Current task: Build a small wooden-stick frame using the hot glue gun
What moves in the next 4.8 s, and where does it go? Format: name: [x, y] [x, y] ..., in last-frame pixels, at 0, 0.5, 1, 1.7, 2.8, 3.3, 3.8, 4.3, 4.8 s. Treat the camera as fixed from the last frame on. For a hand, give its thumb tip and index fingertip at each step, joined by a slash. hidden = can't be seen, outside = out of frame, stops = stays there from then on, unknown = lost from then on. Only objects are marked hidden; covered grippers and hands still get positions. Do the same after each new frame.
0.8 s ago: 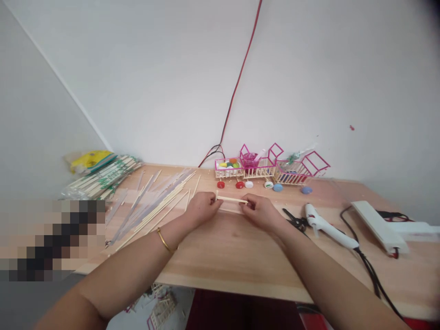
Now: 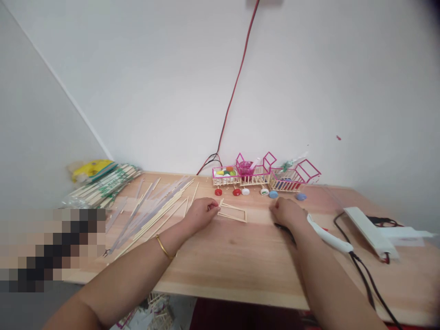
small pink stick cart with red wheels: [226, 178] [226, 178] [226, 178] [225, 182] [208, 170] [204, 163] [203, 159] [216, 174] [221, 177]
left hand: [219, 208]/[219, 210] [214, 203]/[216, 205] [218, 174]/[215, 179] [216, 180]/[216, 183] [194, 171]/[194, 173] [189, 167]/[190, 167] [188, 162]/[189, 163] [202, 174]/[202, 175] [211, 175]/[211, 178]
right hand: [274, 205]/[276, 208] [273, 208]/[273, 211] [237, 227]/[235, 231] [234, 219]/[231, 209] [227, 197]/[225, 190] [206, 188]/[209, 184] unknown

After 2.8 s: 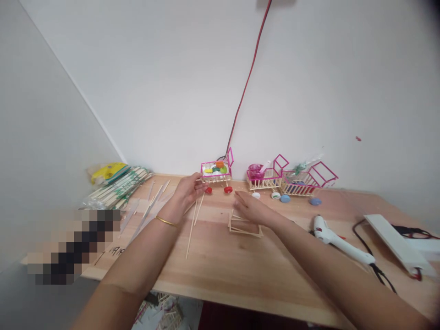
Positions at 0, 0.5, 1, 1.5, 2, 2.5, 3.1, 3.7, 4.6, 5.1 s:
small pink stick cart with red wheels: [217, 173] [212, 167] [212, 163] [225, 178] [230, 180] stops
long wooden stick: [194, 224] [194, 224] [194, 224] [194, 224] [194, 224] [194, 224] [196, 219] [193, 199] [191, 201] [203, 205]
left hand: [203, 175]/[203, 176] [198, 171]/[199, 171] [197, 166]/[198, 166] [211, 178]/[211, 178] [220, 178]/[219, 181] [214, 189]/[211, 190] [209, 207]/[206, 207] [195, 197]/[197, 197] [194, 193]/[192, 195] [209, 202]/[214, 201]
right hand: [236, 201]/[234, 194] [215, 191]/[217, 186] unknown

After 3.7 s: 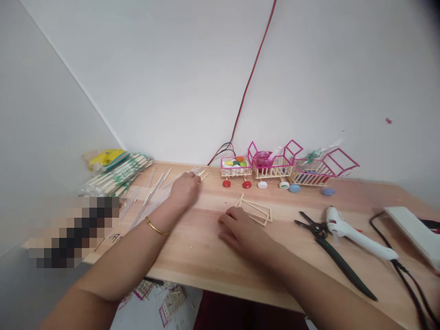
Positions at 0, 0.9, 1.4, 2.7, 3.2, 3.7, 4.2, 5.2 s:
rectangular wooden-stick frame with protruding end: [255, 209] [255, 209] [257, 207] [235, 200] [231, 200] [230, 198] [237, 206] [242, 207]
long wooden stick: [193, 186] [191, 188] [205, 193] hidden hidden hidden hidden [186, 205]
left hand: [197, 186]/[199, 185] [195, 181]/[194, 183] [212, 191]/[217, 190] [225, 195]/[224, 195] [222, 191]/[221, 194] [222, 188]/[219, 194] [230, 200]/[229, 204] [241, 208]/[238, 214]
right hand: [222, 233]/[221, 227] [223, 251]/[231, 254] [258, 209]/[264, 213] [252, 195]/[251, 197] [251, 197]/[250, 199] [255, 191]/[252, 200] [245, 202]/[241, 197] [241, 209]/[242, 211]

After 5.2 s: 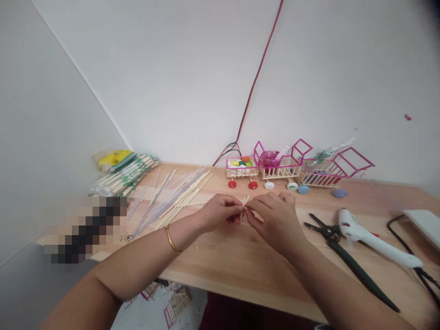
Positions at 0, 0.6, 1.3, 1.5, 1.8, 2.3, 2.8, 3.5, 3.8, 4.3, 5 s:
rectangular wooden-stick frame with protruding end: [250, 207] [251, 208] [247, 203] [246, 201] [246, 202] [245, 201] [243, 193] [240, 185] [232, 190] stops
left hand: [248, 209]/[245, 214] [249, 210]/[246, 217] [233, 194]/[231, 198] [232, 193]/[229, 197] [234, 194]/[231, 199] [233, 191]/[230, 198] [229, 186]/[230, 192] [234, 195]/[234, 189] [243, 205]/[241, 203] [247, 211]/[242, 208] [245, 210]/[241, 207]
right hand: [249, 209]/[249, 211] [249, 210]/[250, 214] [269, 190]/[263, 193] [265, 193]/[263, 198] [262, 198]/[264, 200] [261, 197]/[262, 198] [258, 197]/[263, 208] [256, 199]/[254, 202] [246, 205]/[246, 210] [247, 210]/[249, 215] [250, 211]/[249, 215]

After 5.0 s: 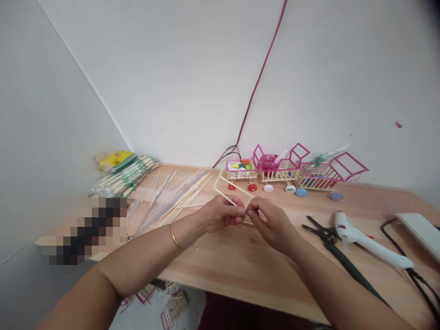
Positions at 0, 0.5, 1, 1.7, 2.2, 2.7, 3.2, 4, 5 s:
rectangular wooden-stick frame with protruding end: [234, 192] [234, 194] [227, 185] [229, 188] [221, 183] [237, 201] [232, 193] [234, 193] [226, 187]
left hand: [246, 212]/[242, 209] [248, 215]/[242, 211] [241, 204]/[236, 201] [240, 207]/[235, 204] [235, 200]/[231, 199] [245, 224]/[242, 217] [243, 212]/[238, 208] [244, 216]/[241, 212] [231, 207]/[230, 208]
right hand: [251, 213]/[249, 217] [250, 217]/[252, 220] [267, 198]/[270, 210] [241, 221]/[237, 207] [288, 180]/[278, 185] [365, 170]/[356, 173] unknown

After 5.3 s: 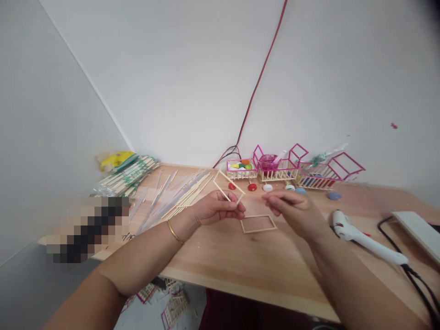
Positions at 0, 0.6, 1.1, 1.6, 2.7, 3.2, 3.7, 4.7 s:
rectangular wooden-stick frame with protruding end: [229, 187] [240, 206] [235, 193] [221, 181] [251, 185] [248, 214] [258, 213] [258, 212]
long wooden stick: [192, 205] [192, 205] [192, 205] hidden [193, 205] [204, 188] [219, 193] [227, 186]
left hand: [236, 207]/[236, 205] [242, 229]/[242, 225] [247, 215]/[242, 212] [235, 194]/[230, 193] [227, 203]/[225, 204] [216, 176]/[218, 172] [219, 178]/[217, 169] [237, 197]/[233, 197]
right hand: [269, 201]/[264, 199] [350, 167]/[346, 175] [306, 190]/[301, 191] [249, 299]/[243, 297] [264, 192]/[264, 195] [260, 211]/[262, 216] [263, 201]/[261, 203] [265, 204]/[263, 205]

